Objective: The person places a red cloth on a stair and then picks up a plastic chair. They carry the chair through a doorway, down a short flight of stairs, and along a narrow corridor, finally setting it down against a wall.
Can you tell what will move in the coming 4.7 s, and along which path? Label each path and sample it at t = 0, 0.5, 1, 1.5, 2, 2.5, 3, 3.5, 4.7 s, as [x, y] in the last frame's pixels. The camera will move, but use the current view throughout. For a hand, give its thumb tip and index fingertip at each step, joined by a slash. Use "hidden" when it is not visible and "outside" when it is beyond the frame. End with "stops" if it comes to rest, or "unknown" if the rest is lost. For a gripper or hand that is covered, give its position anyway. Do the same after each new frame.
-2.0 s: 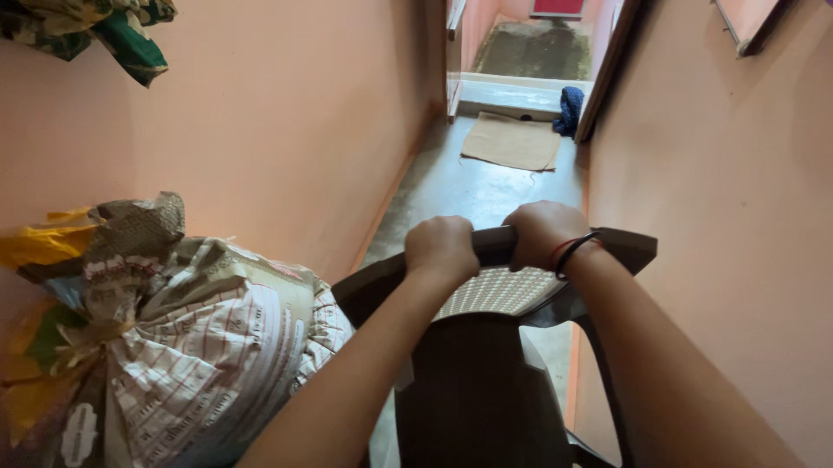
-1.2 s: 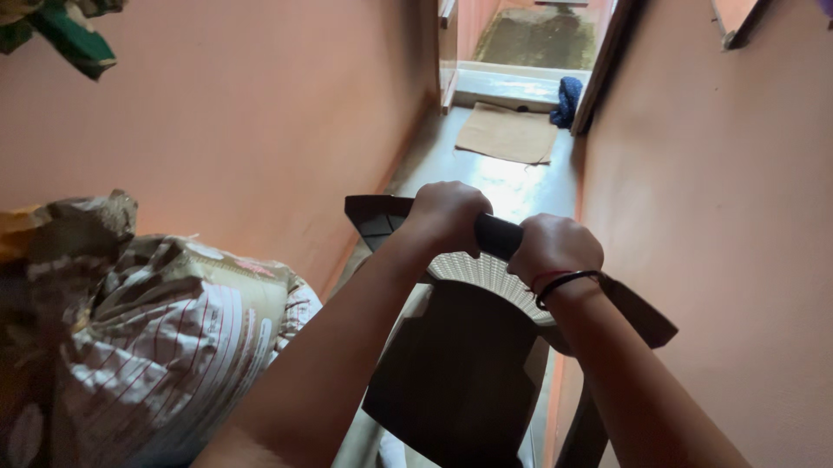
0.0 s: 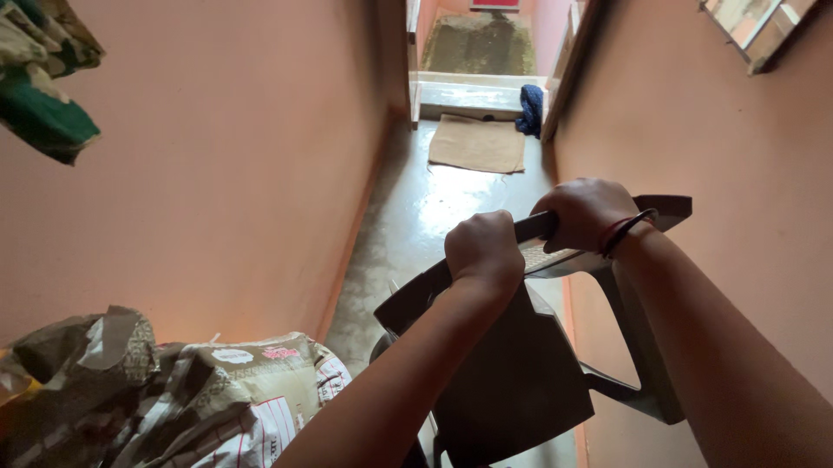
brown plastic armchair: [514, 319] [516, 296] [556, 268] [566, 249] [544, 224] [510, 196] [488, 178] [485, 146] [528, 116]
left hand: [501, 242]/[503, 239] [494, 219]/[495, 218] [528, 198]/[526, 194] [558, 184]/[558, 169] [533, 178]/[537, 154] [506, 140]/[508, 139] [480, 125]/[476, 126] [476, 98]/[464, 98] [532, 69]/[519, 65]
right hand: [548, 247]/[539, 222] [543, 229]/[531, 206] [571, 208]/[564, 189] [592, 190]/[589, 171] [578, 166]/[573, 164] [530, 155]/[551, 146] [487, 133]/[494, 121] [481, 99]/[483, 90] [532, 73]/[537, 66]

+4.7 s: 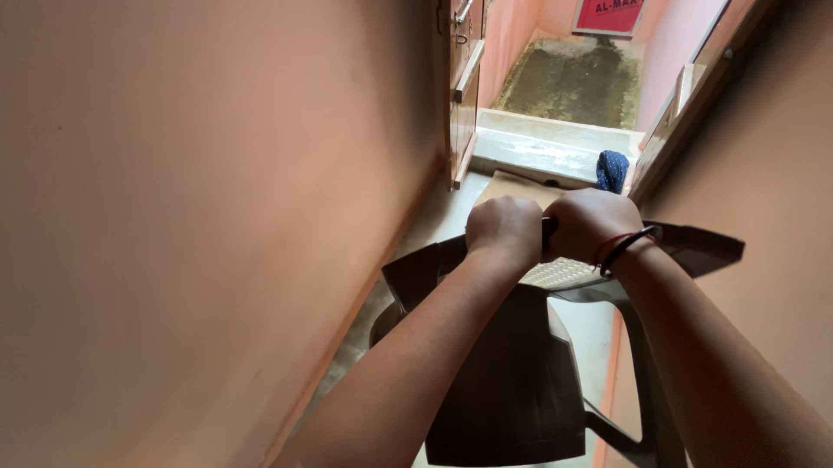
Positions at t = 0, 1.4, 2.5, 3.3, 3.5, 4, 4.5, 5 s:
brown plastic armchair: [521, 322] [453, 241] [536, 216] [493, 198] [489, 193] [478, 169] [504, 150] [519, 147]
left hand: [542, 250]/[524, 235] [464, 170]/[457, 171] [524, 144]/[526, 150] [504, 122]/[506, 126] [500, 118]/[501, 124] [485, 103]/[476, 99] [486, 82]/[487, 86] [490, 92]/[491, 94]
right hand: [542, 254]/[556, 240] [480, 178]/[482, 166] [543, 154]/[545, 144] [511, 139]/[523, 126] [510, 133]/[519, 122] [494, 111]/[495, 102] [508, 93]/[506, 86] [515, 96]/[513, 91]

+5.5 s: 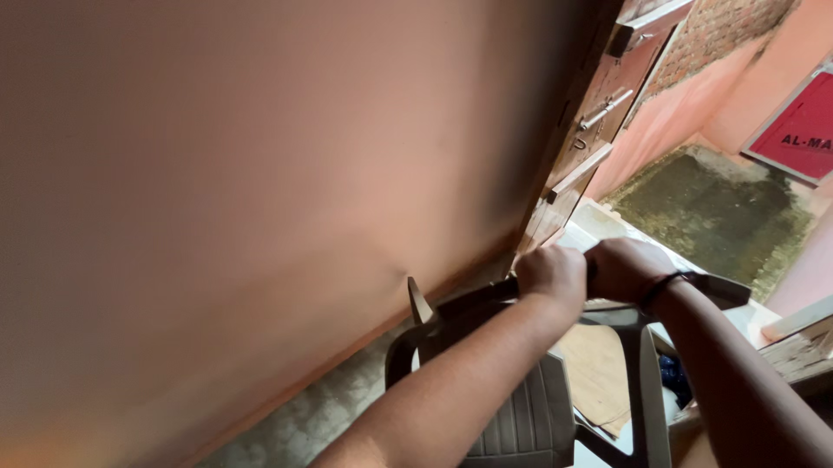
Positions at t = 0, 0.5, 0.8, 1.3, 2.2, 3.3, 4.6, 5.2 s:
brown plastic armchair: [540, 364] [496, 374] [480, 378] [535, 386] [547, 372] [464, 328] [549, 327] [521, 326]
left hand: [560, 268]/[566, 273] [519, 287]/[518, 281] [504, 301]/[501, 290] [553, 300]/[558, 300] [545, 266]/[546, 267] [479, 265]/[459, 253] [525, 241]/[528, 245] [519, 251]/[516, 246]
right hand: [579, 289]/[589, 279] [532, 320]/[543, 310] [514, 326]/[531, 320] [576, 335]/[587, 322] [580, 301]/[588, 285] [484, 269]/[495, 251] [548, 258]/[548, 244] [546, 263]/[540, 246]

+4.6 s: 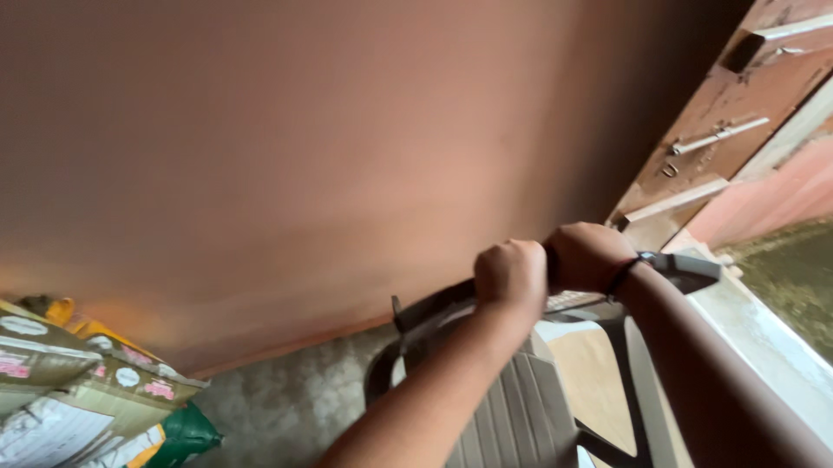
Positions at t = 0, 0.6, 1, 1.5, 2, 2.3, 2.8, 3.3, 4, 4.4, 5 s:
brown plastic armchair: [521, 351] [493, 340] [473, 343] [458, 366] [484, 434] [474, 450] [481, 433] [464, 378] [464, 338] [503, 347] [516, 368]
left hand: [521, 256]/[525, 261] [513, 264]/[512, 259] [501, 266]/[505, 256] [504, 307]/[515, 286] [543, 393]/[563, 361] [535, 402]/[553, 362] [534, 388]/[554, 353] [546, 328]/[545, 320] [526, 282]/[524, 261] [551, 258]/[554, 261] [534, 281]/[535, 269]
right hand: [544, 280]/[551, 267] [541, 285]/[542, 267] [525, 296]/[528, 278] [525, 328]/[547, 320] [566, 407]/[595, 399] [543, 395]/[567, 407] [551, 379]/[581, 390] [548, 361]/[562, 347] [527, 296]/[540, 281] [562, 301]/[570, 287] [561, 300]/[560, 286]

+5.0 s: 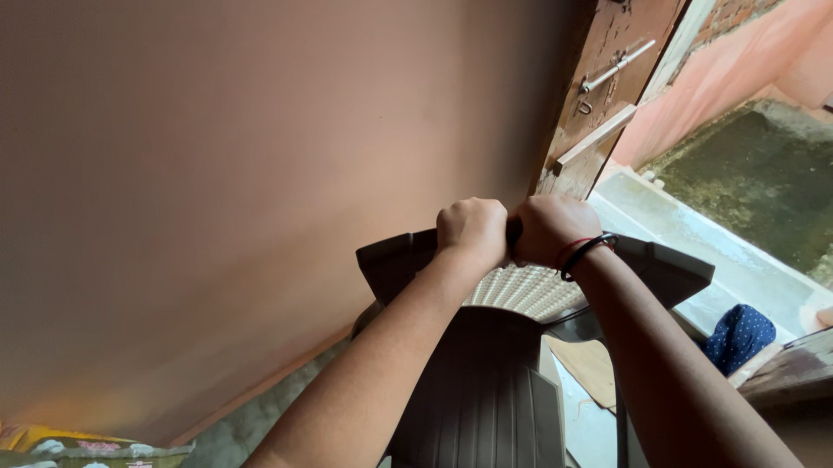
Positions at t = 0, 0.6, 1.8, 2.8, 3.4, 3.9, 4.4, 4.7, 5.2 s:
brown plastic armchair: [497, 331] [480, 353] [473, 286] [455, 271] [455, 274] [458, 262] [458, 242] [456, 228] [453, 219]
left hand: [492, 245]/[490, 233] [497, 261]/[494, 257] [448, 197]/[451, 199] [449, 193]/[434, 183] [452, 173]/[456, 175] [456, 170]/[449, 163] [433, 148]/[433, 144] [426, 138]/[429, 132] [405, 138]/[408, 121]
right hand: [521, 256]/[516, 243] [515, 290]/[516, 277] [479, 211]/[478, 204] [462, 203]/[463, 186] [475, 204]/[488, 183] [471, 190]/[475, 173] [454, 160]/[452, 144] [449, 154]/[443, 131] [435, 146]/[436, 121]

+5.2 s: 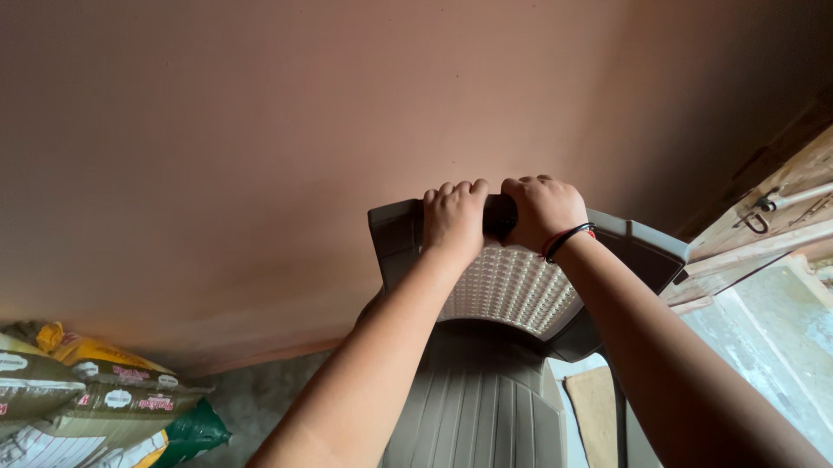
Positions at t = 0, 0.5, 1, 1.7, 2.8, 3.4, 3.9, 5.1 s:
brown plastic armchair: [488, 335] [490, 322] [490, 313] [490, 313] [482, 315] [461, 326] [461, 326] [441, 336]
left hand: [466, 210]/[478, 190] [467, 220]/[472, 174] [457, 225]/[462, 162] [456, 251]/[443, 184] [433, 291]/[410, 223] [386, 311]/[343, 260] [347, 333]/[331, 319] [335, 402]/[355, 417]
right hand: [499, 236]/[513, 204] [498, 221]/[520, 182] [524, 187]/[508, 159] [528, 182]/[507, 153] [511, 188]/[504, 150] [433, 257]/[442, 225] [382, 321]/[399, 317] [343, 413]/[381, 395]

